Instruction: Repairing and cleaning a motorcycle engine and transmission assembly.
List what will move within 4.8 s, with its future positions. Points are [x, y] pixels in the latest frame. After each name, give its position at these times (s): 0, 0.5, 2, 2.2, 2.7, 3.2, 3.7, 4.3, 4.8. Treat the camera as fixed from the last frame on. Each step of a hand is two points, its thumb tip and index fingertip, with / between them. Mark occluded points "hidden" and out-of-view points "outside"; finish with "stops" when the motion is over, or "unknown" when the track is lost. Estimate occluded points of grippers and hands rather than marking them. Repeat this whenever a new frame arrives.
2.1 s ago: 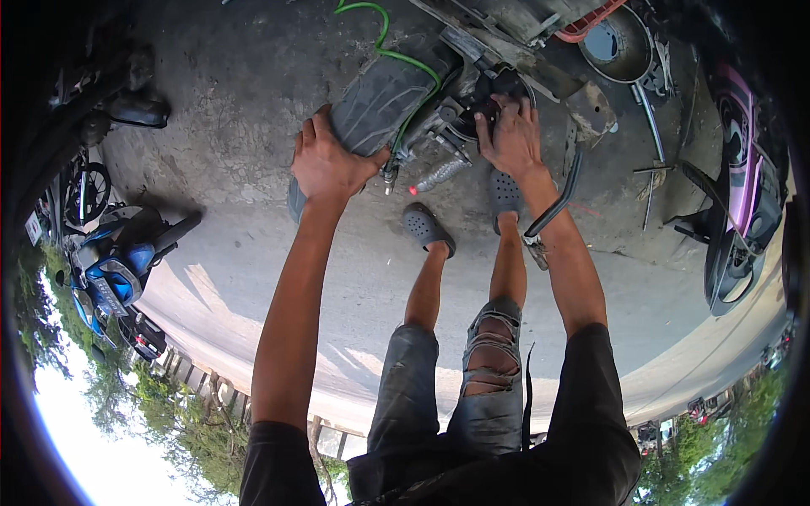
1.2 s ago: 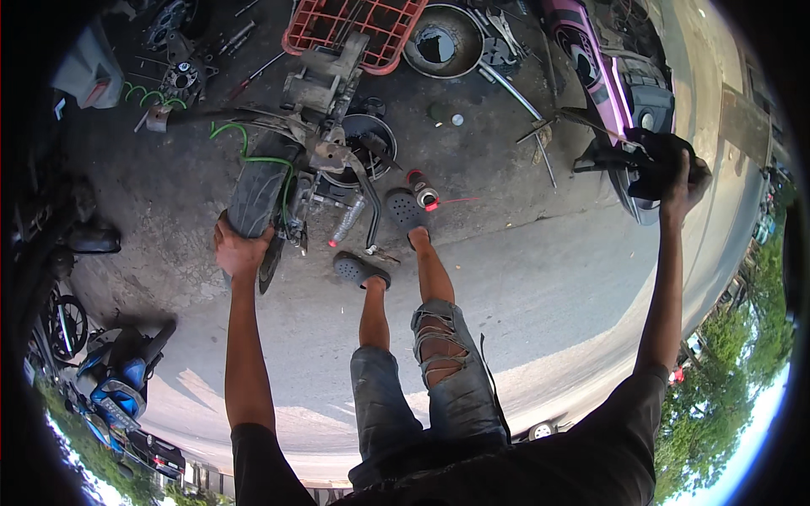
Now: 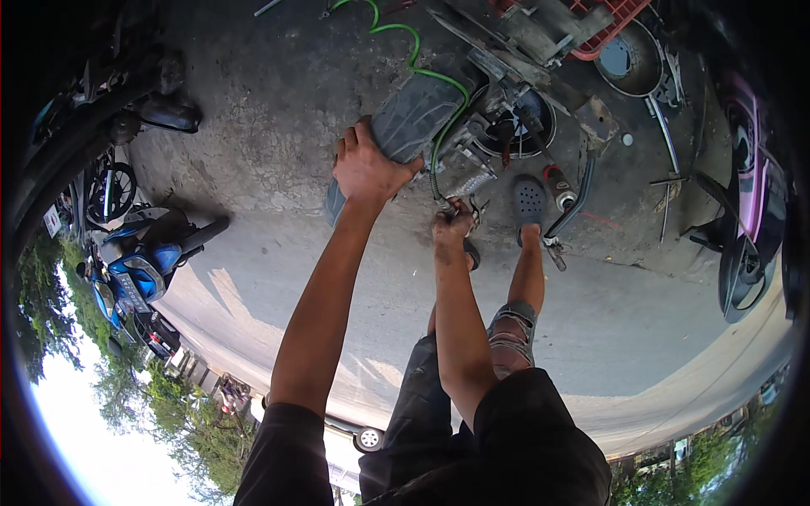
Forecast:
metal air blow gun with green coiled hose: [458, 213] [593, 302] [587, 33] [588, 14] [580, 15] [654, 80] [552, 186] [522, 154] [561, 126]
left hand: [404, 163]/[355, 125] [412, 166]/[363, 131] [424, 166]/[377, 131] [426, 163]/[379, 128] stops
right hand: [453, 202]/[449, 202] [598, 256]/[571, 211] [549, 20]/[547, 24] [549, 2]/[551, 11] [543, 2]/[548, 15] [621, 40]/[625, 58] [487, 213]/[485, 167] [510, 153]/[515, 140] [536, 120]/[541, 103]

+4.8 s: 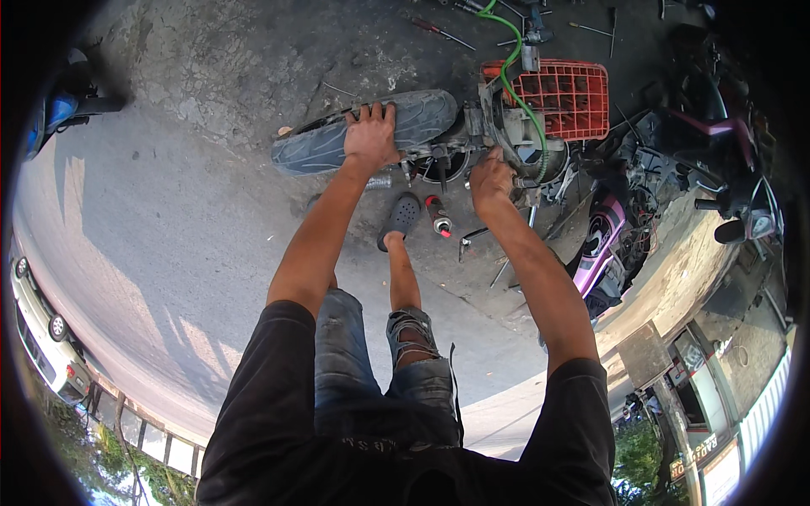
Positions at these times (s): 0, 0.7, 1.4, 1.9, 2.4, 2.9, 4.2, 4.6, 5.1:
metal air blow gun with green coiled hose: [494, 182] [480, 166] [479, 179] [490, 204] [673, 120] [728, 129] [562, 89] [553, 91] [568, 80]
left hand: [398, 154]/[389, 106] [403, 152]/[394, 107] [399, 154]/[390, 108] [397, 154]/[387, 108] [397, 160]/[384, 111] [394, 155]/[386, 108] [382, 158]/[374, 110] [379, 158]/[372, 109] [375, 156]/[371, 109]
right hand: [484, 171]/[492, 164] [478, 173]/[475, 154] [475, 174]/[476, 165] [500, 190]/[483, 174] [666, 108]/[654, 97] [745, 134]/[739, 116] [546, 85]/[541, 81] [536, 88]/[528, 83] [535, 72]/[527, 76]

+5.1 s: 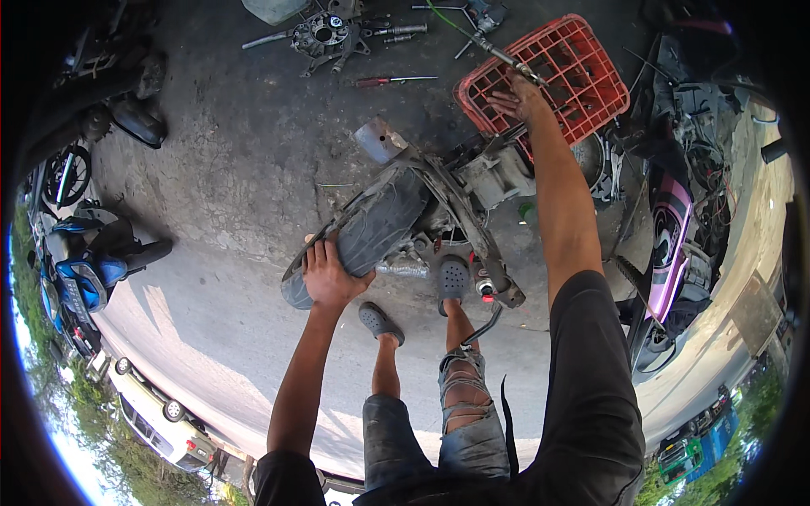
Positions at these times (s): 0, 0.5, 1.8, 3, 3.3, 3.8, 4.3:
scooter engine and transmission assembly with rear wheel: [424, 190] [422, 186] [427, 190] [429, 200] [416, 221] [360, 253] [273, 313]
left hand: [364, 268]/[334, 230] [369, 270]/[337, 233] [362, 278]/[332, 245] [370, 280]/[333, 247] [359, 283]/[326, 246] [283, 322]/[298, 300] [273, 319]/[295, 323]
right hand: [504, 69]/[501, 78] [533, 98]/[545, 99] [553, 116]/[553, 116] [552, 110]/[554, 107] [568, 126]/[568, 127] [552, 152]/[545, 146] [227, 385]/[227, 346]

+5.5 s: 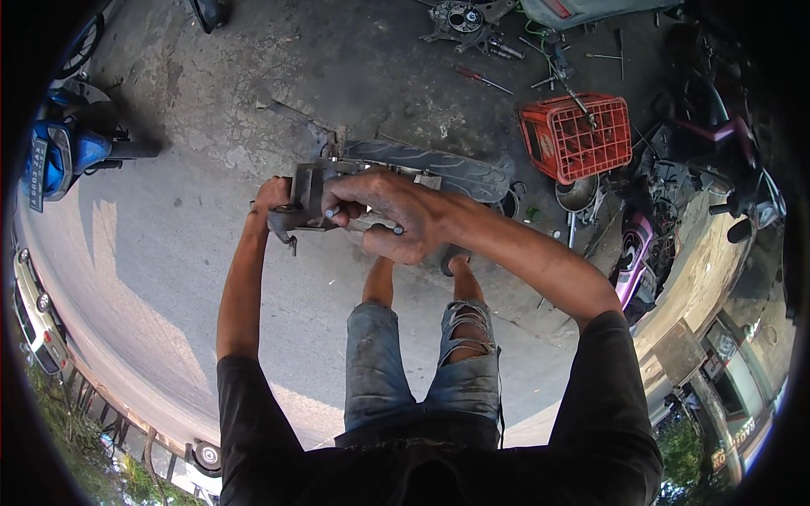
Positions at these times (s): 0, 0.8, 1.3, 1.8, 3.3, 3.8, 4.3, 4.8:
scooter engine and transmission assembly with rear wheel: [373, 175] [352, 155] [332, 185] [295, 192] [450, 180] [458, 160] [443, 143] [449, 142]
left hand: [288, 200]/[283, 193] [263, 140]/[260, 124] [257, 165]/[261, 165] [377, 213]/[384, 217] [430, 150]/[414, 144] [485, 126]/[468, 119] [405, 222]/[375, 177] [423, 211]/[398, 174]
right hand: [364, 241]/[345, 228] [381, 124]/[361, 107] [370, 152]/[337, 125] [363, 195]/[327, 168] [532, 150]/[539, 149] [572, 130]/[558, 137] [561, 117]/[559, 118] [557, 117]/[558, 117]

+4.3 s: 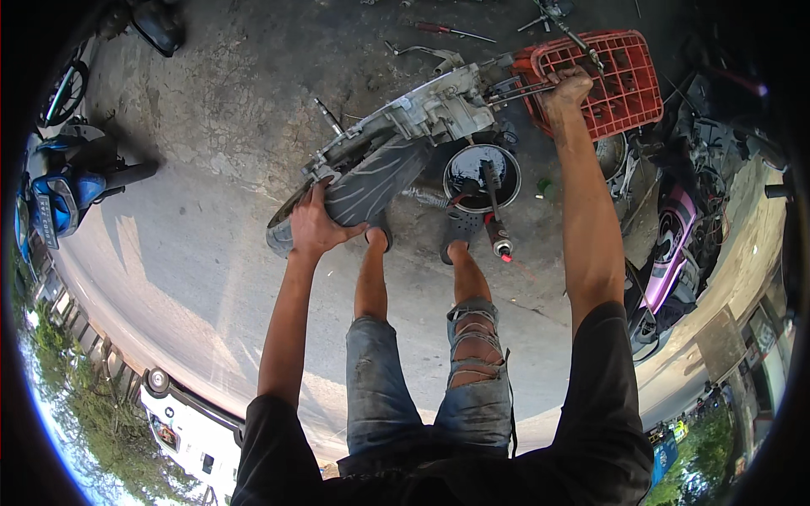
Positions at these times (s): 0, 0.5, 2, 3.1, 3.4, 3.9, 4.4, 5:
scooter engine and transmission assembly with rear wheel: [399, 124] [416, 120] [424, 115] [420, 120] [411, 121] [420, 119] [420, 118] [412, 115]
left hand: [365, 224]/[326, 176] [387, 209]/[353, 169] [372, 208]/[340, 167] [375, 213]/[347, 171] [374, 212]/[343, 171] [379, 213]/[349, 171] [374, 214]/[345, 171] [372, 217]/[342, 173]
right hand: [572, 70]/[569, 71] [573, 72]/[575, 73] [529, 241]/[534, 236] [486, 204]/[509, 194] [467, 177]/[480, 153] [465, 165]/[477, 138] [449, 185]/[456, 187] [458, 187]/[452, 193]

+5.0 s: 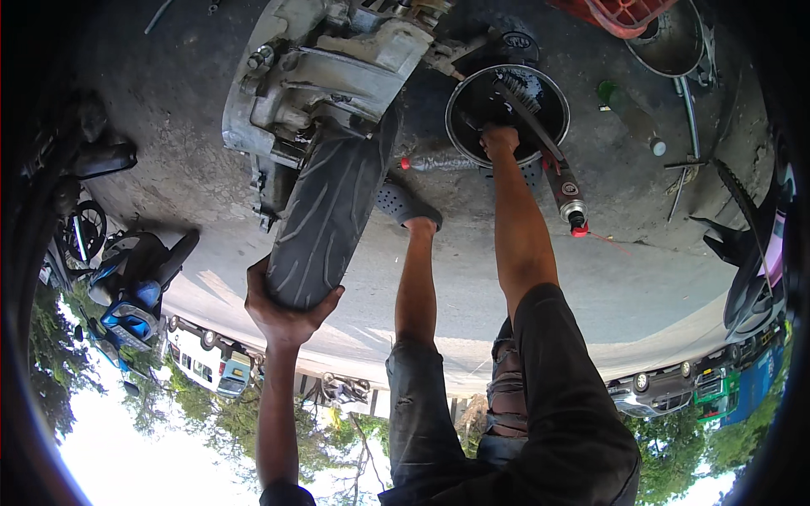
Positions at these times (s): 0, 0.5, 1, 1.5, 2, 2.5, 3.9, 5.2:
scooter engine and transmission assembly with rear wheel: [323, 114] [344, 108] [344, 108] [329, 123] [326, 126] [327, 123] [321, 126] [301, 135]
small cleaning brush with wooden handle: [491, 129] [508, 128] [538, 141] [494, 60] [419, 27] [438, 37] [402, 103] [378, 109]
left hand: [335, 289]/[275, 257] [345, 285]/[284, 253] [349, 273]/[289, 245] [351, 268]/[292, 240] [351, 268]/[289, 241] [350, 268]/[291, 241] [352, 264]/[291, 237] [354, 266]/[291, 234]
right hand: [485, 126]/[482, 137] [499, 122]/[497, 132] [518, 146]/[525, 148] [510, 76]/[528, 84] [429, 32]/[458, 41] [442, 54]/[464, 42] [431, 114]/[452, 125] [410, 115]/[437, 124]

